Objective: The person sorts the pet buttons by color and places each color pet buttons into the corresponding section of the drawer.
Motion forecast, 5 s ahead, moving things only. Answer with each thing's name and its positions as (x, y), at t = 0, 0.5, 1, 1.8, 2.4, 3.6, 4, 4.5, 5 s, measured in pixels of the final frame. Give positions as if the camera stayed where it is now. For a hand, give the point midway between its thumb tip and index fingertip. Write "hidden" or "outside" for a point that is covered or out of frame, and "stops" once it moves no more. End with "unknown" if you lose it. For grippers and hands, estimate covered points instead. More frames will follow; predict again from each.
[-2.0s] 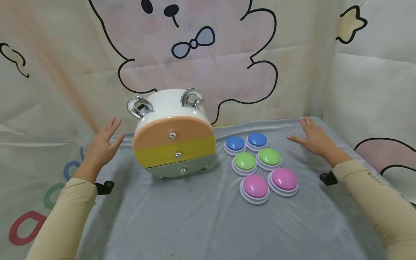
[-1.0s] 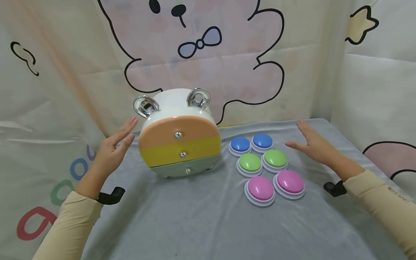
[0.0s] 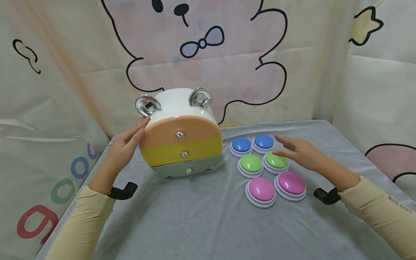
orange drawer with silver knob: (180, 130) (180, 130) (180, 130) (180, 130) (180, 130) (180, 129) (180, 129) (179, 135) (181, 141)
right hand: (277, 145) (266, 149) (250, 153) (219, 154) (196, 149) (181, 134) (181, 134) (181, 141) (182, 152)

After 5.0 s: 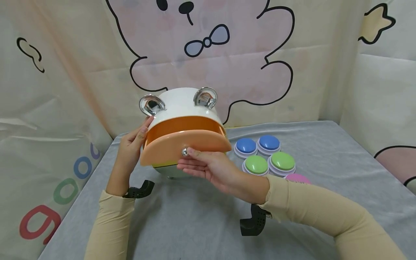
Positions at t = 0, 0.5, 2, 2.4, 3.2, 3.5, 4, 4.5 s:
orange drawer with silver knob: (185, 142) (187, 150) (189, 157) stops
right hand: (186, 152) (186, 167) (190, 182) (191, 188) (237, 169) (246, 147) (248, 139) (248, 143)

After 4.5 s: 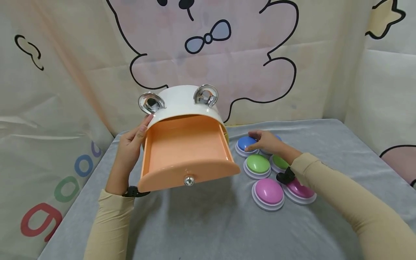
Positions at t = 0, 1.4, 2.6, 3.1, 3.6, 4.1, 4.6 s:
blue pet button: (246, 144) (252, 133) (234, 124) (206, 132) (180, 142) (172, 149) (169, 152)
right hand: (250, 141) (257, 131) (238, 117) (210, 125) (183, 137) (176, 144) (172, 148)

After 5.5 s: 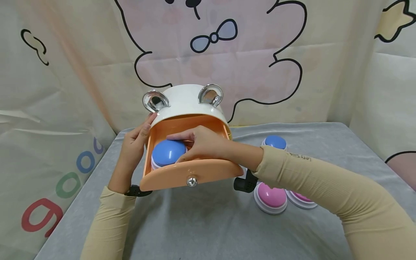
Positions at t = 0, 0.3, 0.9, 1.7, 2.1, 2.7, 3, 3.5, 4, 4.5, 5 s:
blue pet button: (274, 143) (274, 143) (274, 143) (274, 143) (274, 143) (274, 143) (274, 143) (274, 143) (276, 143) (276, 143) (283, 130)
right hand: (172, 152) (174, 148) (227, 126) (268, 120) (276, 125) (285, 130) (284, 136) (282, 141) (280, 144) (279, 144) (286, 130)

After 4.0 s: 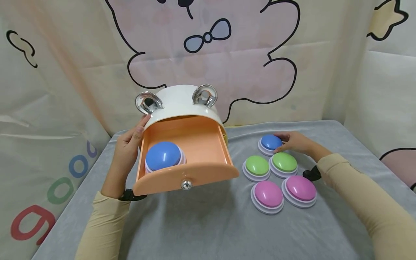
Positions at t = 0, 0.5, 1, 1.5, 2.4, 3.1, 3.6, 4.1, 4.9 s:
blue pet button: (270, 144) (271, 143) (276, 130) (264, 130) (251, 131) (226, 138) (212, 139) (204, 141) (201, 145)
right hand: (276, 143) (275, 143) (281, 129) (271, 130) (260, 127) (236, 133) (222, 135) (213, 137) (208, 143)

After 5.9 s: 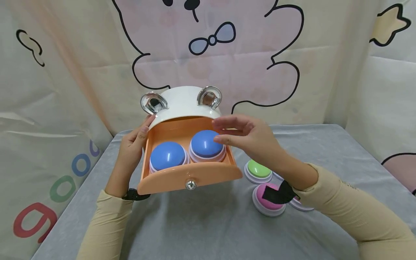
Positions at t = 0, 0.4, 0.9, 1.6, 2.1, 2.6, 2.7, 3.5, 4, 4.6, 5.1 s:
orange drawer with silver knob: (191, 165) (191, 165) (191, 165) (190, 165) (188, 162) (187, 153) (187, 152) (187, 144) (185, 141) (185, 137) (185, 133)
right hand: (216, 136) (230, 166) (202, 210) (191, 193) (188, 182) (186, 171) (187, 170) (186, 158) (185, 153) (186, 149) (186, 145)

